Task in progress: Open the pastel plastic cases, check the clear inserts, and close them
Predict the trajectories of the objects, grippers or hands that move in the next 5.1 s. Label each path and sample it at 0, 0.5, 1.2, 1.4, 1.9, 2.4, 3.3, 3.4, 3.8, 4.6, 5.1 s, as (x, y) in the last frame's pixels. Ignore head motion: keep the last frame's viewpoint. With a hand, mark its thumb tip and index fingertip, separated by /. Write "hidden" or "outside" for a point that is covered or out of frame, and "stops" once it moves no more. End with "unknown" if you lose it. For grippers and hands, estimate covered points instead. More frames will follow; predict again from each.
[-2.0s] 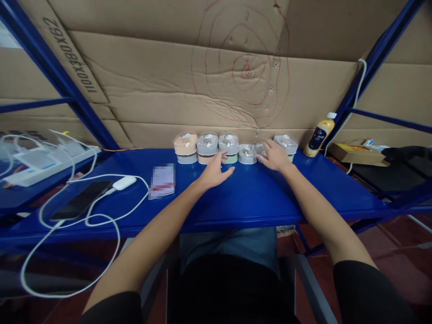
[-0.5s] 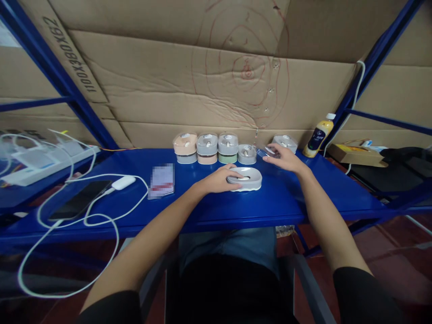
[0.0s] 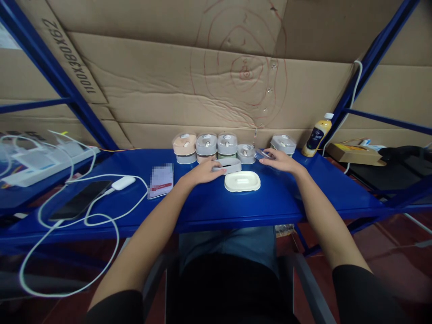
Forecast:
grey plastic case: (228, 166) (247, 180) (244, 176) (254, 172) (267, 159) (262, 152) stops
grey plastic case: (246, 154) (246, 154) (246, 154) (246, 154) (246, 154) (246, 154) (254, 190) (254, 189) (242, 175) (232, 158) (244, 176)
clear plastic lid: (263, 155) (265, 151) (243, 171) (254, 167) (267, 154) (262, 148) (264, 147) (264, 147) (264, 147) (267, 153) (257, 153)
clear plastic lid: (246, 148) (246, 148) (246, 148) (246, 148) (246, 148) (246, 148) (254, 185) (254, 185) (241, 171) (265, 151) (257, 153)
left hand: (226, 170)/(223, 170) (243, 191)/(246, 173) (240, 185)/(237, 159) (236, 177)/(234, 162) (237, 178)/(236, 166) (237, 179)/(236, 167) (242, 200)/(244, 162) (243, 201)/(246, 164) (242, 193)/(235, 161) (230, 167)/(228, 162) (241, 188)/(240, 165)
right hand: (259, 161)/(261, 154) (259, 156)/(261, 147) (246, 188)/(238, 163) (258, 181)/(258, 161) (264, 164)/(278, 153) (256, 161)/(259, 155) (247, 150)/(243, 152) (256, 144)/(249, 149) (240, 189)/(235, 164) (264, 147)/(261, 148) (254, 160)/(253, 147)

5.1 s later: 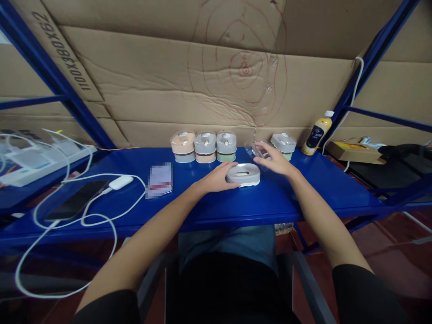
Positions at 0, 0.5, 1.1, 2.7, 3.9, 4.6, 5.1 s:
grey plastic case: (243, 175) (243, 175) (241, 174) hidden (262, 143) stops
grey plastic case: (226, 142) (226, 142) (226, 142) (226, 142) (227, 142) (239, 175) (235, 177)
clear plastic lid: (257, 151) (245, 168) (241, 170) hidden hidden hidden hidden
clear plastic lid: (256, 151) (245, 168) (241, 170) hidden (263, 139) stops
clear plastic lid: (226, 139) (226, 139) (226, 139) (226, 139) (226, 138) (239, 170) (248, 155)
left hand: (240, 186)/(239, 164) (238, 188)/(233, 151) (237, 187)/(235, 158) (236, 175)/(235, 172) (233, 157)/(237, 139) (233, 184)/(244, 168) (231, 188)/(234, 163)
right hand: (253, 159)/(252, 145) (241, 182)/(235, 162) (237, 185)/(234, 163) unknown

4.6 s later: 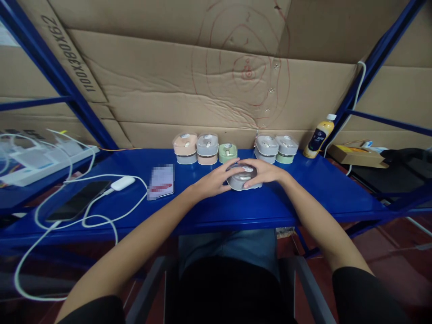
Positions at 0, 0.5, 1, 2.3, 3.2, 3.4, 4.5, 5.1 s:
grey plastic case: (242, 178) (237, 180) (233, 166) (243, 179) (240, 178) (250, 178) (248, 155) (246, 153)
green plastic case: (228, 153) (228, 153) (228, 153) (228, 153) (228, 153) (228, 153) (231, 160) (239, 182)
clear plastic lid: (242, 173) (251, 158) (258, 155) (243, 169) (239, 175) (250, 172) (248, 151) (246, 148)
clear plastic lid: (228, 148) (228, 148) (228, 148) (228, 148) (228, 148) (228, 148) (231, 155) (239, 176)
left hand: (235, 187)/(247, 171) (233, 191)/(236, 166) (227, 172)/(229, 171) (238, 192)/(234, 156) (239, 193)/(237, 162) (234, 181)/(234, 165) (235, 168)/(233, 159) (234, 193)/(241, 166)
right hand: (242, 188)/(234, 166) (245, 168)/(248, 157) (251, 160)/(257, 158) (239, 183)/(236, 161) (233, 188)/(231, 167) (253, 189)/(248, 166) (239, 174)/(242, 170) (239, 188)/(233, 162)

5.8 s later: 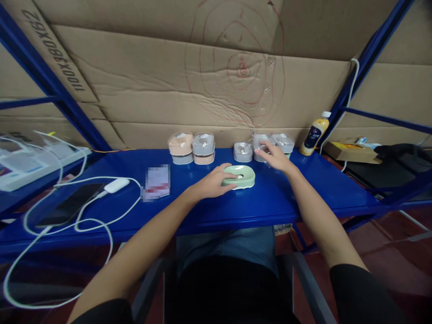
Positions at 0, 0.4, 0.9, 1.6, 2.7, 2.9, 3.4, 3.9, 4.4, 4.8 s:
green plastic case: (239, 176) (227, 161) (243, 177) (237, 177) (227, 174) (230, 171) (240, 142) (241, 143) stops
grey plastic case: (203, 144) (203, 144) (203, 144) (203, 144) (203, 144) (203, 144) (204, 145) (206, 145) (232, 174) (231, 178)
clear plastic lid: (261, 148) (260, 149) (258, 149) (250, 160) (226, 169) (229, 167) (240, 138) (242, 138) stops
clear plastic lid: (203, 140) (203, 140) (203, 140) (203, 140) (203, 140) (203, 140) (204, 139) (205, 140) (233, 169) (232, 174)
left hand: (236, 187)/(239, 180) (225, 166)/(224, 167) (239, 185)/(238, 177) (236, 188)/(232, 165) (220, 187)/(222, 159) (221, 177)/(218, 152) (212, 153)/(212, 136) (215, 152)/(214, 137) (233, 185)/(239, 163) (229, 194)/(231, 165)
right hand: (253, 151)/(256, 146) (252, 151)/(255, 145) (250, 156)/(252, 146) (244, 175)/(241, 154) (235, 189)/(228, 162) (237, 183)/(231, 160) (239, 149)/(250, 135) (226, 142)/(244, 132) (236, 164)/(235, 154) (229, 195)/(230, 166)

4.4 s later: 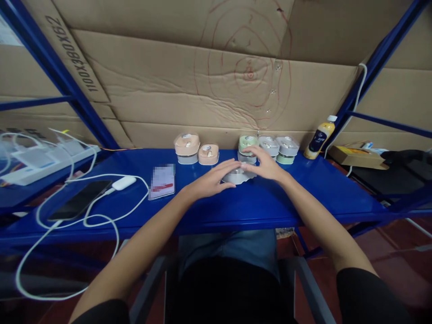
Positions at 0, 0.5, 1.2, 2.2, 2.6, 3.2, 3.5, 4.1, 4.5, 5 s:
grey plastic case: (237, 176) (236, 180) (240, 179) (225, 159) (241, 180) (242, 182) (239, 180) (234, 173) (232, 167) (230, 155)
clear plastic lid: (238, 170) (236, 175) (261, 155) (265, 153) (265, 152) (245, 168) (239, 175) (234, 168) (232, 162) (229, 151)
left hand: (237, 186)/(244, 165) (232, 195)/(235, 166) (237, 194)/(240, 180) (225, 166)/(223, 165) (237, 191)/(239, 174) (237, 196)/(230, 158) (239, 196)/(230, 159) (222, 174)/(220, 168) (224, 170)/(223, 170) (224, 168)/(224, 156)
right hand: (241, 165)/(240, 155) (233, 196)/(234, 167) (254, 155)/(252, 150) (264, 146)/(256, 147) (262, 148)/(256, 144) (242, 181)/(239, 161) (236, 193)/(234, 167) (242, 186)/(242, 167) (235, 186)/(236, 181) (227, 182)/(225, 169)

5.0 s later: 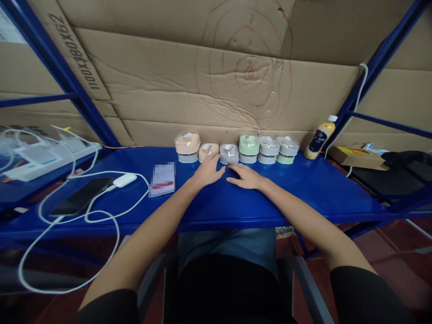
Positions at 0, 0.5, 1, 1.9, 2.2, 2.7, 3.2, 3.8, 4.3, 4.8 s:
peach plastic case: (208, 151) (210, 158) (238, 178) (229, 164) (239, 173) (246, 183) (244, 181) (236, 174) (224, 141) (231, 144)
clear plastic lid: (209, 148) (210, 154) (237, 174) (264, 151) (264, 151) (257, 155) (243, 173) (236, 169) (223, 137) (230, 140)
left hand: (223, 167)/(224, 155) (221, 163)/(209, 152) (237, 191)/(236, 159) (228, 169)/(229, 166) (235, 179)/(236, 173) (238, 195)/(243, 169) (240, 198)/(235, 160) (233, 186)/(231, 159) (232, 145)/(211, 134) (236, 146)/(218, 135)
right hand: (226, 180)/(225, 168) (232, 169)/(231, 167) (236, 192)/(230, 161) (254, 158)/(256, 147) (254, 157)/(256, 147) (250, 162)/(252, 149) (243, 191)/(234, 167) (258, 150)/(248, 150) (283, 132)/(268, 142) (277, 134)/(266, 147)

